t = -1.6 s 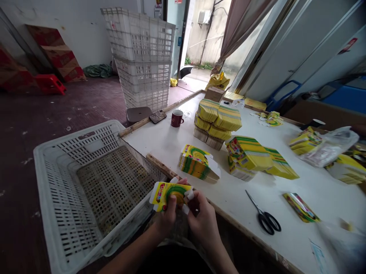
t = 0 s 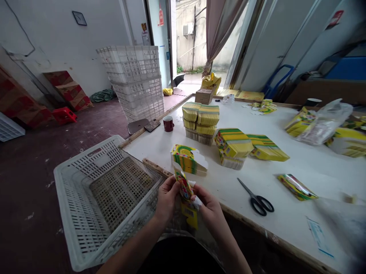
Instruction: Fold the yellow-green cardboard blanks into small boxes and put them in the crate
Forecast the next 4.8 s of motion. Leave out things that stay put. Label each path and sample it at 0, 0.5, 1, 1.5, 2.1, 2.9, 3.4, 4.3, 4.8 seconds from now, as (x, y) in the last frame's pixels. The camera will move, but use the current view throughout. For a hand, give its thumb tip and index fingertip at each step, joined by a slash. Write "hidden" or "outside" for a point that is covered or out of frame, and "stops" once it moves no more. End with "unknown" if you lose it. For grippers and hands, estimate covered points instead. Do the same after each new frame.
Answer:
yellow-green cardboard box blank: (184, 186) (187, 194) (190, 195) (177, 194) (170, 189) (165, 177) (167, 175) (139, 169) (139, 169)
yellow-green cardboard box blank: (186, 153) (186, 153) (186, 153) (186, 153) (186, 153) (186, 153) (186, 153) (183, 150) (161, 183)
left hand: (181, 182)/(182, 178) (181, 182)/(184, 178) (169, 177)/(171, 164) (178, 213)/(178, 186) (172, 212)/(172, 190) (168, 196)/(166, 176) (170, 196)/(165, 175) (172, 192)/(171, 181) (162, 175)/(171, 171)
right hand: (192, 195)/(185, 186) (193, 196)/(186, 185) (199, 198)/(189, 195) (192, 199)/(200, 175) (172, 194)/(168, 182) (174, 195)/(171, 189) (172, 189)/(173, 172) (192, 159)/(192, 149) (169, 188)/(174, 181)

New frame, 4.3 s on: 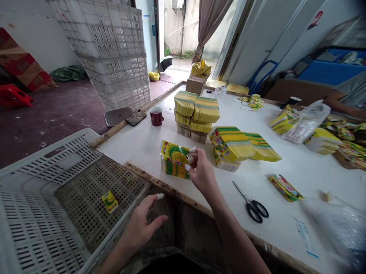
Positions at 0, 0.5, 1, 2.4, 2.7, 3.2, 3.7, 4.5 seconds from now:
yellow-green cardboard box blank: (176, 153) (149, 200) (159, 191) (151, 215) (164, 209) (168, 216) (159, 211) (115, 201)
left hand: (163, 212)/(162, 194) (151, 196)/(163, 184) unknown
right hand: (188, 167)/(188, 154) (161, 209)/(167, 199) (161, 208)/(164, 193) (172, 210)/(161, 211) (172, 212)/(176, 189) (168, 217)/(161, 193) (166, 219)/(158, 205) (191, 164)/(192, 153)

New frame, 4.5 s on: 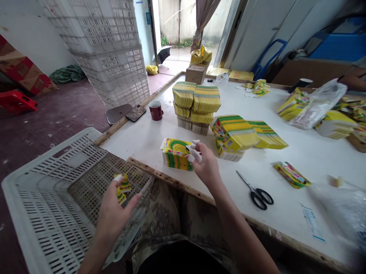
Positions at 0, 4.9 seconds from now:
yellow-green cardboard box blank: (178, 147) (110, 183)
left hand: (138, 191)/(122, 177) (117, 179)/(127, 173)

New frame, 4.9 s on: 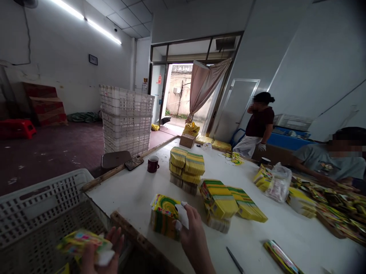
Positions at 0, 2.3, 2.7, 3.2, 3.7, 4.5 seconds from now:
yellow-green cardboard box blank: (85, 244) outside stops
yellow-green cardboard box blank: (168, 206) (155, 260) outside outside (163, 269) (118, 233)
left hand: (97, 237)/(108, 231) (145, 254)/(145, 250) outside/(147, 237) outside/(168, 261) outside/(158, 250) (127, 245)/(128, 233)
right hand: (180, 224)/(179, 209) outside/(155, 259) outside (170, 258)/(166, 241) outside/(166, 244) (173, 237)/(180, 214)

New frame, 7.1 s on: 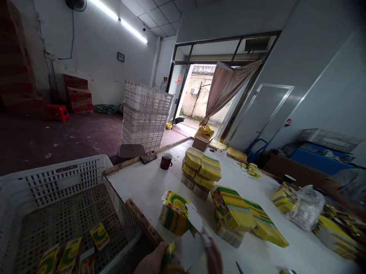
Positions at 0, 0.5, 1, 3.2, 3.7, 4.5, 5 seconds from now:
yellow-green cardboard box blank: hidden hidden (177, 266) (67, 205) stops
yellow-green cardboard box blank: (178, 204) (178, 204) (178, 204) (141, 251) (158, 246) (181, 261) (182, 261)

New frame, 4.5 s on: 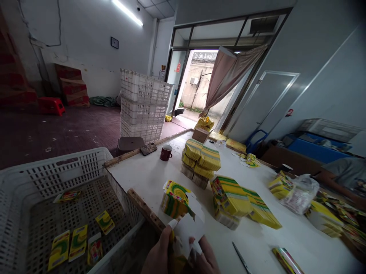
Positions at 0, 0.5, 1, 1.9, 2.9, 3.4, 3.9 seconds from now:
yellow-green cardboard box blank: (182, 242) (183, 241) (168, 244) (171, 238) (129, 205) (90, 223) (90, 223)
yellow-green cardboard box blank: (180, 193) (180, 193) (180, 193) (180, 193) (181, 192) (177, 197) (147, 229)
left hand: (178, 259)/(174, 226) (174, 251)/(175, 231) (170, 251)/(174, 230) (170, 253)/(168, 225) (138, 214)/(134, 207) (150, 220)/(157, 215) unknown
right hand: (196, 236)/(191, 217) (191, 234)/(182, 224) (167, 257)/(167, 229) (176, 245)/(178, 216) (189, 206)/(193, 192) (184, 215)/(188, 198) outside/(158, 236)

